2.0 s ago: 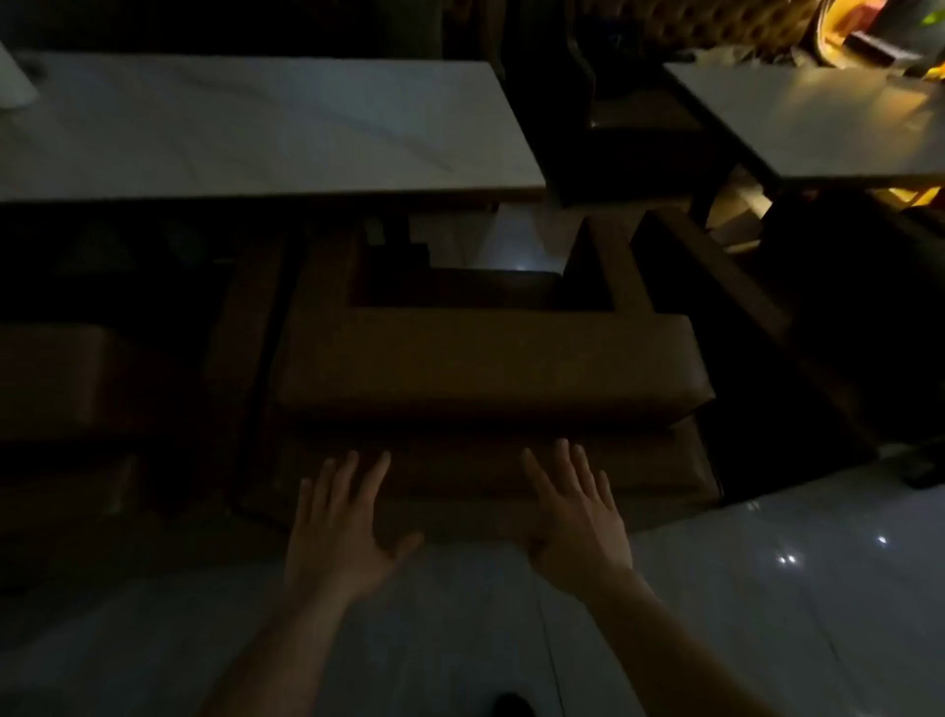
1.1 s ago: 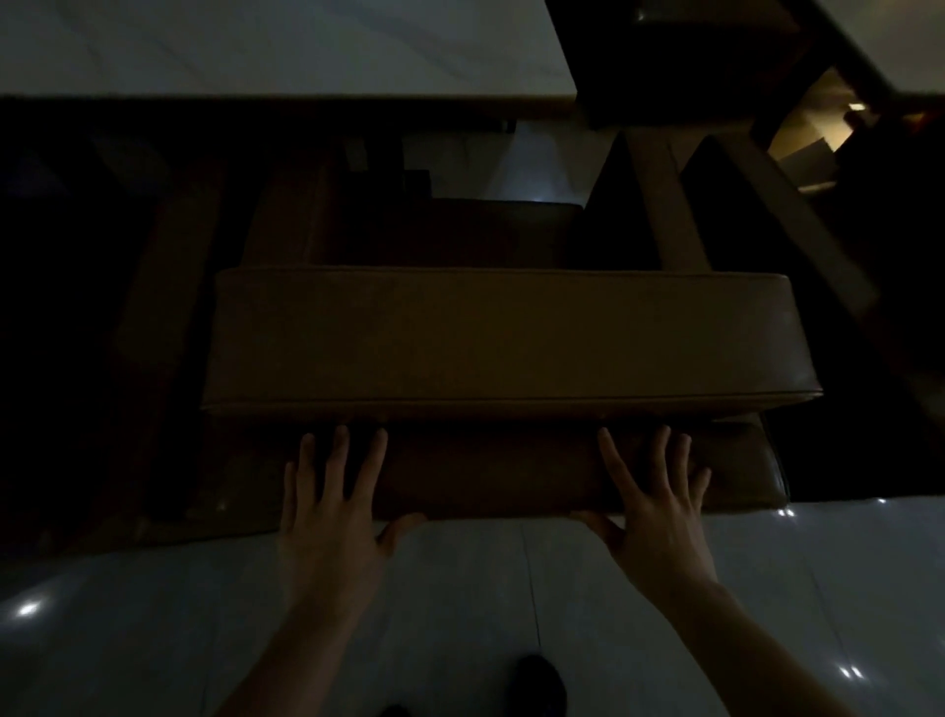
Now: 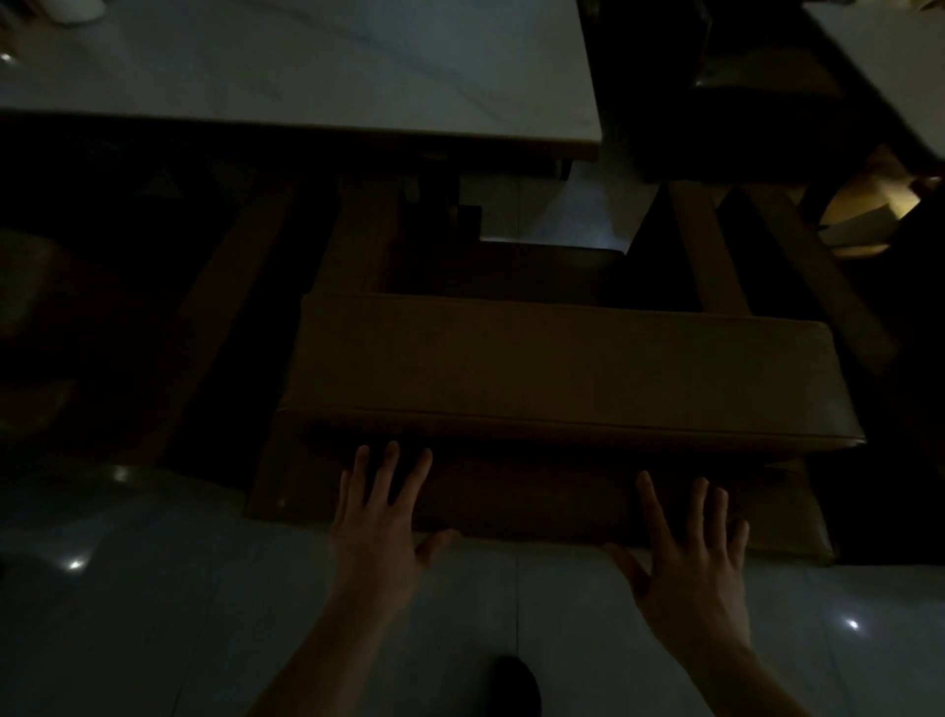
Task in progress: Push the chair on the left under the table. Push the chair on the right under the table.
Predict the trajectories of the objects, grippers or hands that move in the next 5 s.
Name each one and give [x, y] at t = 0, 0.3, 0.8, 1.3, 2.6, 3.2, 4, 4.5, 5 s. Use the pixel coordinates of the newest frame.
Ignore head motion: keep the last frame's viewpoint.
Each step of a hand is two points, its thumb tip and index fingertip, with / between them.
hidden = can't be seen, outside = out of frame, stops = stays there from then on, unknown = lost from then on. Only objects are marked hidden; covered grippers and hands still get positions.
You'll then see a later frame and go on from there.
brown leather armchair: [554, 381] [564, 394] [554, 342] [568, 329] [535, 347] stops
brown leather armchair: [879, 347] [879, 347] [879, 347] [879, 347] [879, 347] [879, 347] [879, 347] outside outside
left hand: [457, 533]/[425, 458] [456, 533]/[427, 457] [465, 447]/[437, 382] [457, 493]/[424, 398] unknown
right hand: [613, 542]/[652, 484] [607, 542]/[646, 494] [611, 455]/[645, 402] [642, 480]/[693, 418] unknown

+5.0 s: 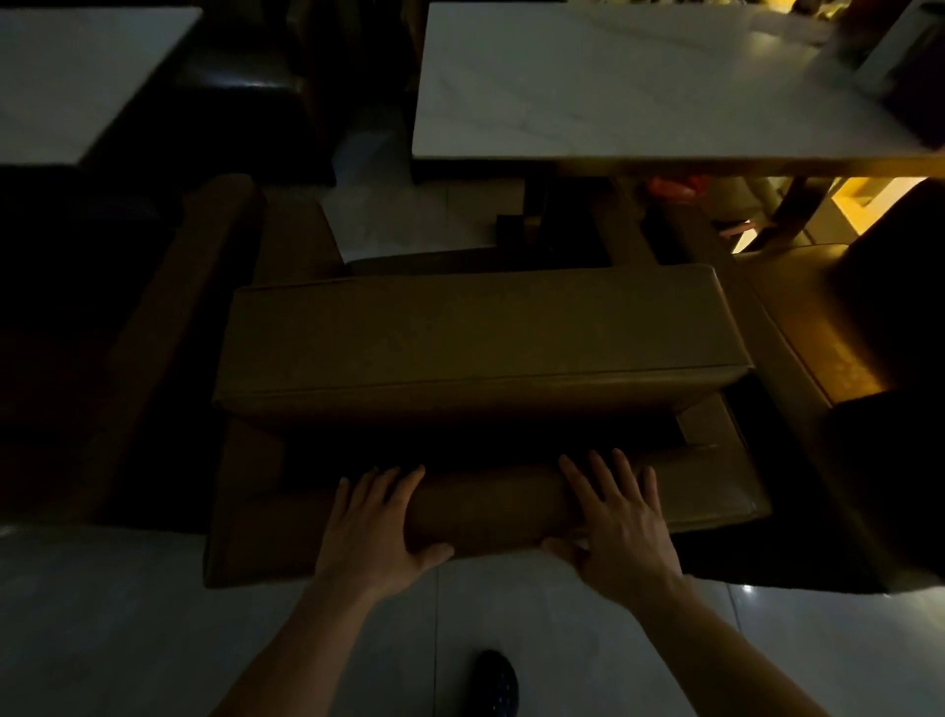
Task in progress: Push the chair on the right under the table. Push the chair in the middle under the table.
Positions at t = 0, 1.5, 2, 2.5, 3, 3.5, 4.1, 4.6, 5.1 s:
brown leather armchair: [480, 362] [535, 340] [493, 336] [431, 347] stops
brown leather armchair: [864, 377] [864, 377] [864, 377] [864, 377] [864, 377] [864, 377] [864, 377] [864, 377] outside
left hand: [453, 539]/[420, 456] [435, 486]/[417, 412] [426, 485]/[401, 411] [433, 577]/[409, 456] outside/[656, 553] outside outside outside outside
right hand: [540, 535]/[566, 450] [523, 490]/[553, 414] [517, 482]/[541, 410] [606, 600]/[634, 484] outside outside outside outside outside

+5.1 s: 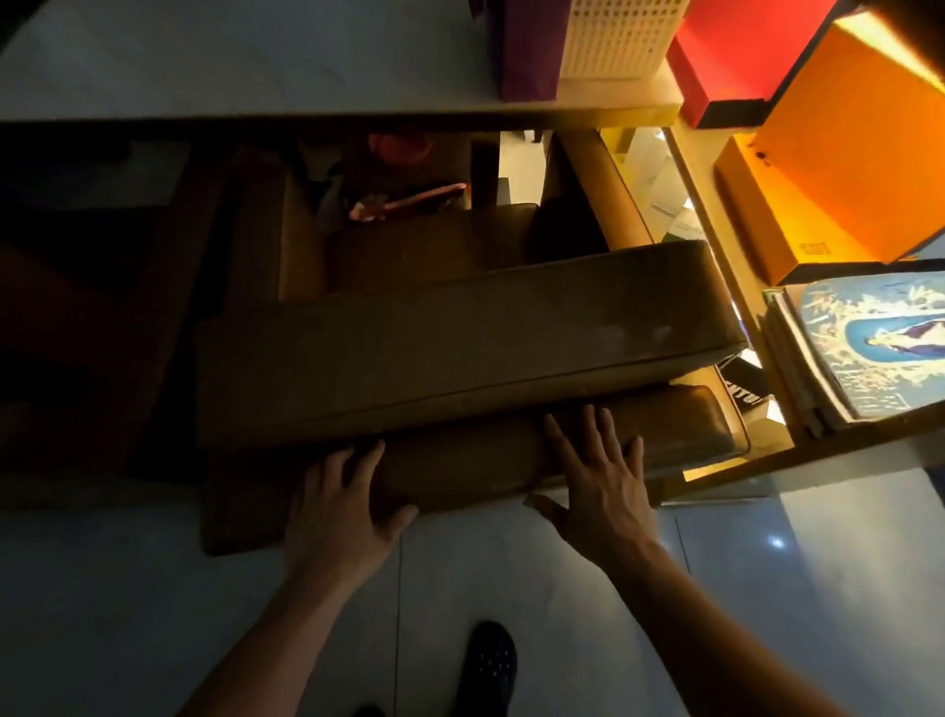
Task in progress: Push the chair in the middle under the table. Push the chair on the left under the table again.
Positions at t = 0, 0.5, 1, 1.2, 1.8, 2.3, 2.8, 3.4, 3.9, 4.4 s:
brown leather armchair: [465, 355] [474, 369] [480, 415] [482, 413] [485, 328] [490, 301] [493, 314] [504, 321] stops
left hand: [417, 501]/[376, 436] [398, 540]/[365, 471] [374, 605]/[348, 526] [376, 591]/[348, 512] [390, 453]/[367, 394] [396, 416]/[371, 361] [390, 436]/[364, 377] [343, 445]/[328, 388] outside/[12, 383] outside
right hand: [524, 499]/[554, 411] [520, 530]/[552, 460] [501, 613]/[541, 530] [499, 604]/[538, 515] [497, 458]/[528, 393] [501, 420]/[530, 358] [499, 439]/[528, 375] [458, 437]/[484, 373] [199, 468]/[237, 366] outside

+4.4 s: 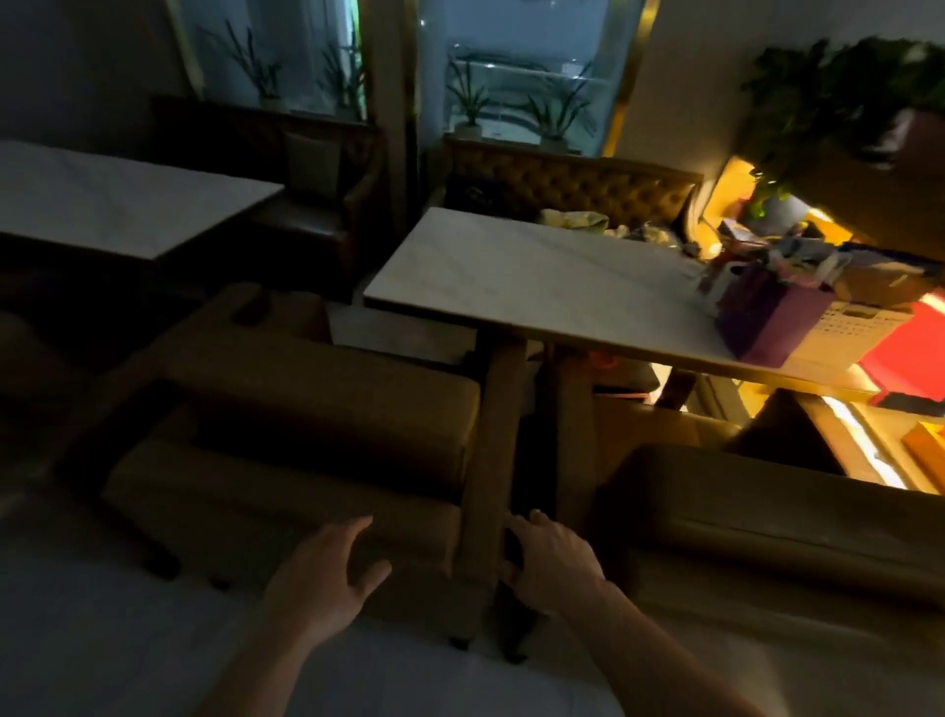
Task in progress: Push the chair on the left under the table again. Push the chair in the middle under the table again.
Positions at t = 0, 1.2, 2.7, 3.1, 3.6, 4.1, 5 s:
brown leather armchair: hidden [90, 385] [90, 385] [90, 385] [90, 385] outside outside
brown leather armchair: [310, 429] [362, 434] [435, 463] stops
left hand: [393, 557]/[372, 507] [262, 503]/[271, 453] outside outside outside outside outside
right hand: [499, 567]/[500, 520] [344, 528]/[384, 481] [71, 448]/[111, 410] outside outside outside outside

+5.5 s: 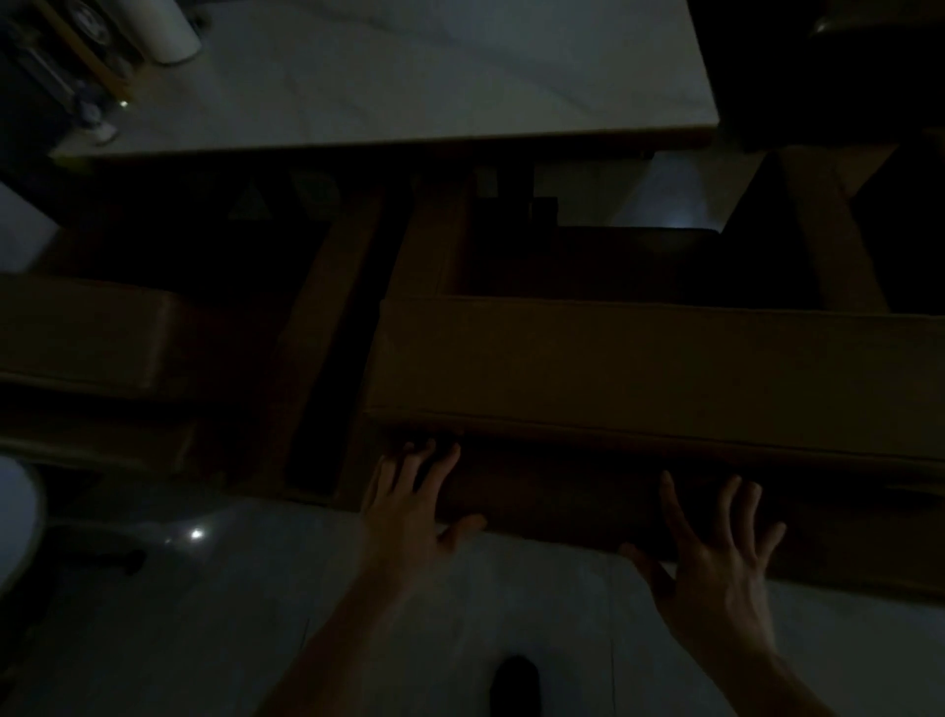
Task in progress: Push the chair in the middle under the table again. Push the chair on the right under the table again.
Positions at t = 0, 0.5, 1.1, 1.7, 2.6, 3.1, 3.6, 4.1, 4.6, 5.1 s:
brown leather armchair: [664, 392] [665, 382] [652, 377] outside stops
brown leather armchair: [908, 222] [908, 222] [908, 222] [908, 222] [908, 222] outside outside outside outside outside
left hand: [482, 514]/[452, 449] [481, 504]/[452, 441] [522, 499]/[484, 441] outside outside outside outside outside outside outside
right hand: [630, 543]/[664, 485] [632, 534]/[669, 475] [663, 532]/[707, 461] outside outside outside outside outside outside outside

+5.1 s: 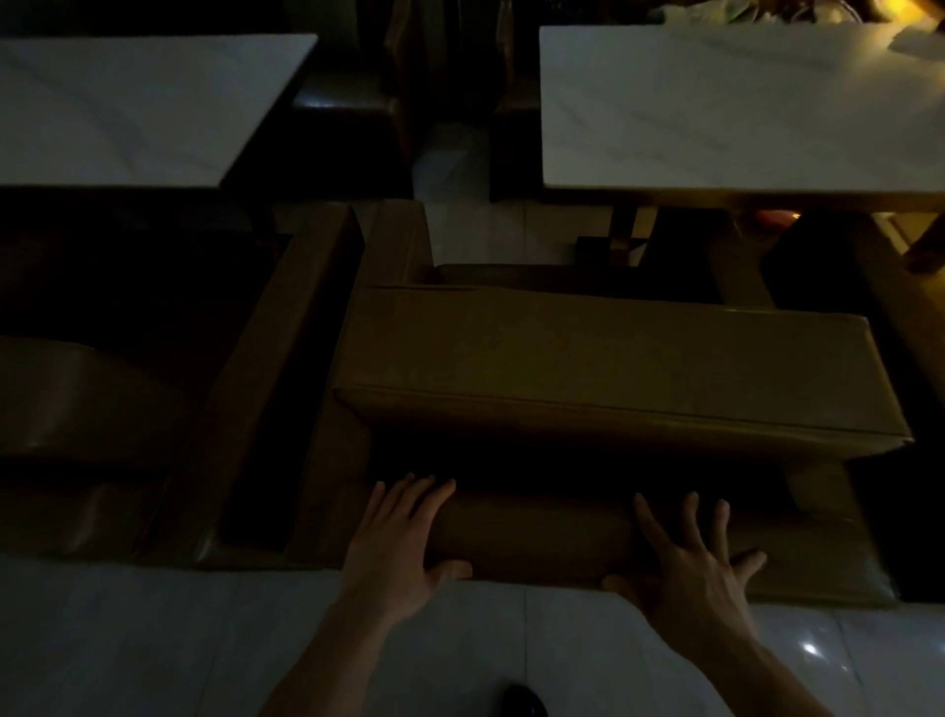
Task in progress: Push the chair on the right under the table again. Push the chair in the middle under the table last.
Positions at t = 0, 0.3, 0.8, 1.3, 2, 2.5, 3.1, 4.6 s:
brown leather armchair: [605, 392] [595, 390] [554, 369] stops
brown leather armchair: [904, 340] [904, 340] [904, 340] [904, 340] [904, 340] [904, 340] outside outside
left hand: [475, 559]/[453, 475] [473, 560]/[451, 469] [564, 575]/[537, 454] outside outside outside outside outside
right hand: [602, 572]/[641, 490] [608, 576]/[646, 492] [778, 636]/[820, 506] outside unknown

